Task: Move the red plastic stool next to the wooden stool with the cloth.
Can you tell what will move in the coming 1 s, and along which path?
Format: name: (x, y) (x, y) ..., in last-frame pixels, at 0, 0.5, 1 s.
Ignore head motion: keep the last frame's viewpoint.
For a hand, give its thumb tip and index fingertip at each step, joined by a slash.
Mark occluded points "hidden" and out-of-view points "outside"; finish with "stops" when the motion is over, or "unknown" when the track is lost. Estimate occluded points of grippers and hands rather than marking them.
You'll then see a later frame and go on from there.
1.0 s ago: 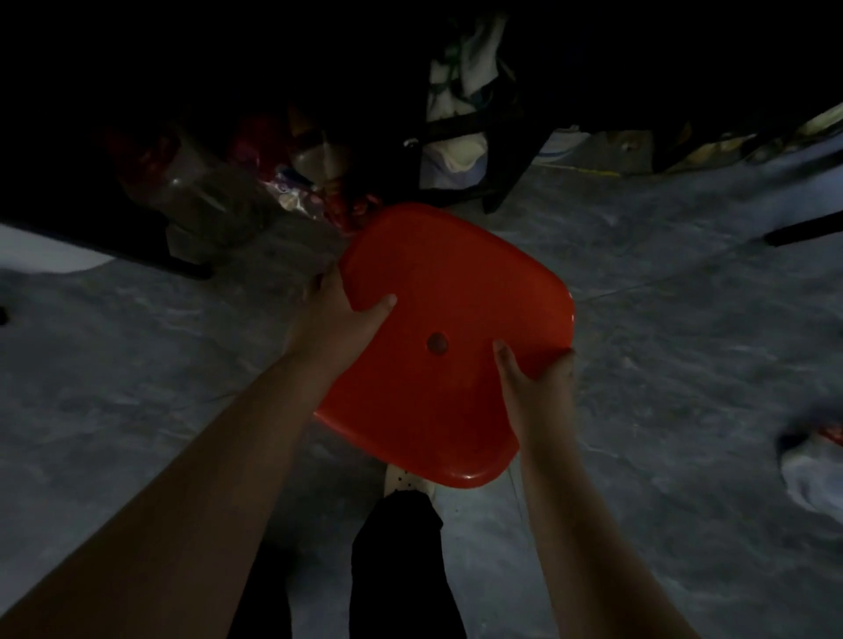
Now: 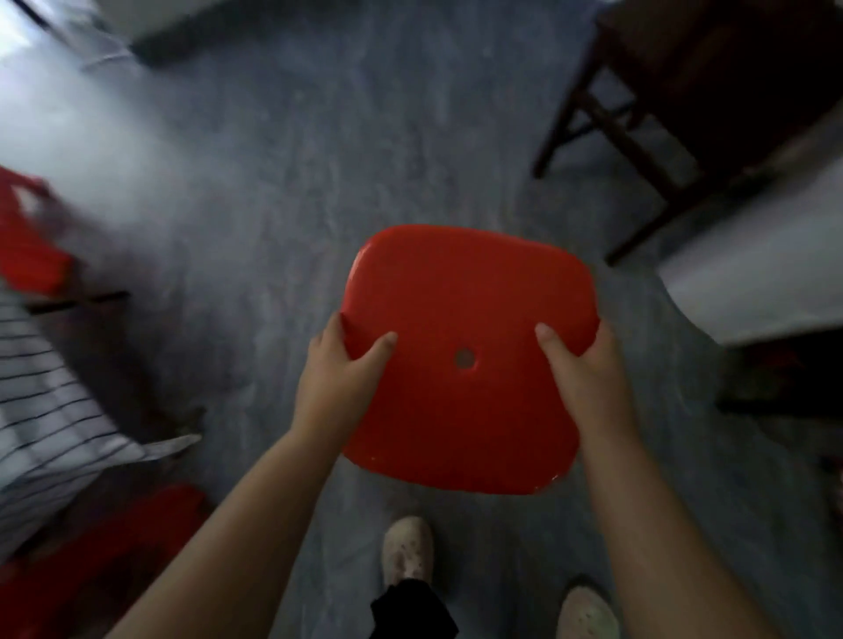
red plastic stool: (466, 358) (199, 232) (133, 212)
left hand: (398, 327)/(369, 314) (120, 239)/(83, 246) (121, 244)/(32, 238)
right hand: (537, 323)/(575, 308) (231, 170)/(268, 147) (152, 186)/(195, 135)

